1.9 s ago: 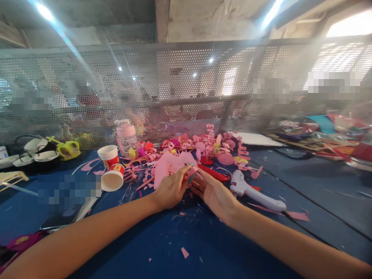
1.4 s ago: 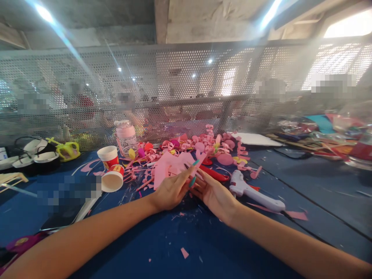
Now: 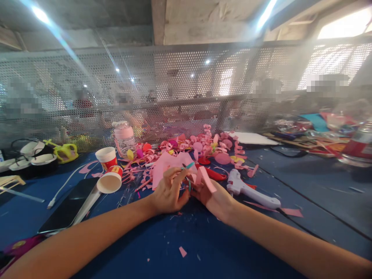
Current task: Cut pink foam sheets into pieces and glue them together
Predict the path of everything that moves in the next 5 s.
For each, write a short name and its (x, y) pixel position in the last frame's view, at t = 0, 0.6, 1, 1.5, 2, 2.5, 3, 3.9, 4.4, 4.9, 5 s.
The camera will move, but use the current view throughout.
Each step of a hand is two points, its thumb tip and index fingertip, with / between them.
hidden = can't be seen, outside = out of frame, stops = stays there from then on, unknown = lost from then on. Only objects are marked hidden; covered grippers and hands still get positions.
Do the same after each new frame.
large pink foam sheet: (167, 164) (167, 164) (167, 164) (167, 164) (167, 164) (167, 164) (167, 164) (177, 165) (177, 165) (169, 151) (164, 150)
narrow pink foam strip: (206, 179) (199, 211) (201, 204) (202, 200) (203, 191) (198, 205) (187, 192) hidden hidden hidden hidden
left hand: (186, 187)/(187, 169) (192, 199)/(199, 197) (193, 201)/(190, 201) (195, 203)/(189, 202) (200, 222)/(189, 211) (195, 197)/(189, 196) (190, 188)/(187, 171) (170, 172)/(175, 162) (169, 174)/(177, 168) (155, 158)/(158, 151) (152, 155)/(153, 150)
right hand: (194, 175)/(190, 171) (192, 174)/(187, 166) (194, 173)/(190, 168) (193, 172)/(188, 168) (198, 168)/(194, 171) (200, 169)/(201, 170) (200, 170)/(195, 170) (184, 209)/(180, 195) (193, 191)/(196, 191) (199, 184)/(199, 183) (199, 186)/(198, 185)

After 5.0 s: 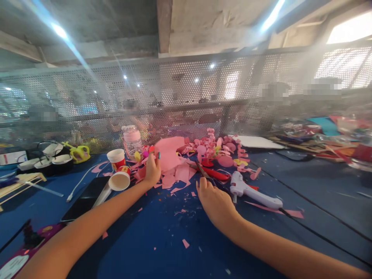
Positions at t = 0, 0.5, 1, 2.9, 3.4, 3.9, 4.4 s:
large pink foam sheet: (169, 152) (158, 148) (181, 156) (181, 179) stops
blue-handled scissors: (204, 173) (204, 173) (204, 173) (204, 173) (204, 173) (200, 186) (203, 183)
thin stick with small pink foam piece: hidden hidden hidden hidden (170, 159) (168, 157) (167, 167)
left hand: (158, 157)/(159, 152) (153, 156)/(147, 146) (166, 166)/(178, 154) (164, 164)/(165, 153) (170, 162)/(173, 159) (169, 154)/(173, 155) (173, 167)/(173, 172)
right hand: (202, 186)/(201, 186) (192, 193)/(192, 184) (186, 203)/(184, 191) unknown

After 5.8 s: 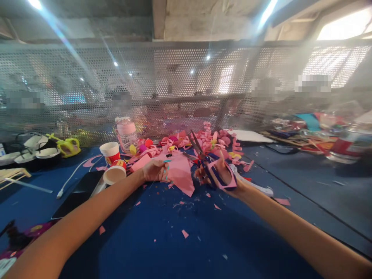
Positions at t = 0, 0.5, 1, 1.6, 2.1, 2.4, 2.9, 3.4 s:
blue-handled scissors: (206, 162) (205, 170) (202, 172) (203, 171) (203, 171) (203, 171) (202, 174) (196, 171)
thin stick with small pink foam piece: (163, 166) (161, 164) (157, 178) (158, 180) (158, 181) (157, 182) (177, 161) (184, 170)
left hand: (166, 163)/(164, 167) (163, 164)/(161, 167) (166, 171)/(165, 176) (168, 173)/(168, 180) (168, 173)/(168, 179) (170, 169)/(172, 174) (175, 154)/(184, 167) (196, 176)/(194, 180)
right hand: (212, 161)/(202, 172) (206, 175)/(198, 175) (195, 177)/(200, 178) (197, 174)/(201, 179) (194, 175)/(200, 182) (193, 174)/(201, 181) (193, 174)/(200, 181) (202, 179)/(200, 174)

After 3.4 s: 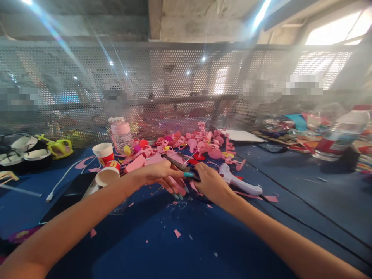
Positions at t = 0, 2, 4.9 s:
blue-handled scissors: (189, 170) hidden (198, 179)
left hand: (188, 175)/(187, 180) (177, 169)/(184, 178) (177, 171)/(176, 179)

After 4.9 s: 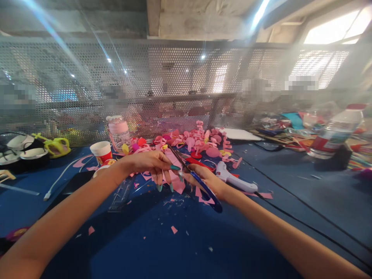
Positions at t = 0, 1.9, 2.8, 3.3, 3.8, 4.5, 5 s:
large pink foam sheet: (174, 176) (174, 176) (174, 176) (174, 176) (174, 176) (174, 176) (163, 164)
blue-handled scissors: (195, 177) (186, 172) (191, 168) (193, 166) (199, 165) (202, 165) (204, 166)
thin stick with small pink foam piece: (174, 171) (164, 163) (166, 162) (167, 165) (167, 158) (180, 157) (193, 156)
left hand: (174, 169)/(173, 177) (169, 163)/(172, 163) (166, 164)/(167, 166) (169, 163)/(171, 165) (167, 155)/(171, 146) (171, 157)/(173, 152) (176, 186)/(173, 169)

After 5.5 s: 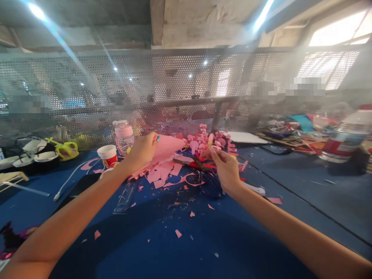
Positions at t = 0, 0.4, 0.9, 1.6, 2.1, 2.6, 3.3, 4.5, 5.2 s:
large pink foam sheet: (164, 148) (176, 192) (175, 203) (173, 219) (185, 223) (184, 227) (164, 223) (161, 226) (162, 222)
thin stick with small pink foam piece: (210, 146) (214, 148) (186, 177) stops
left hand: (156, 141)/(158, 143) (171, 175)/(173, 168) unknown
right hand: (211, 149)/(206, 154) (213, 148)/(211, 156) (189, 176)/(186, 179) (189, 177)/(186, 178) (188, 179)/(186, 181) (189, 179)/(192, 184) (189, 177)/(189, 181) stops

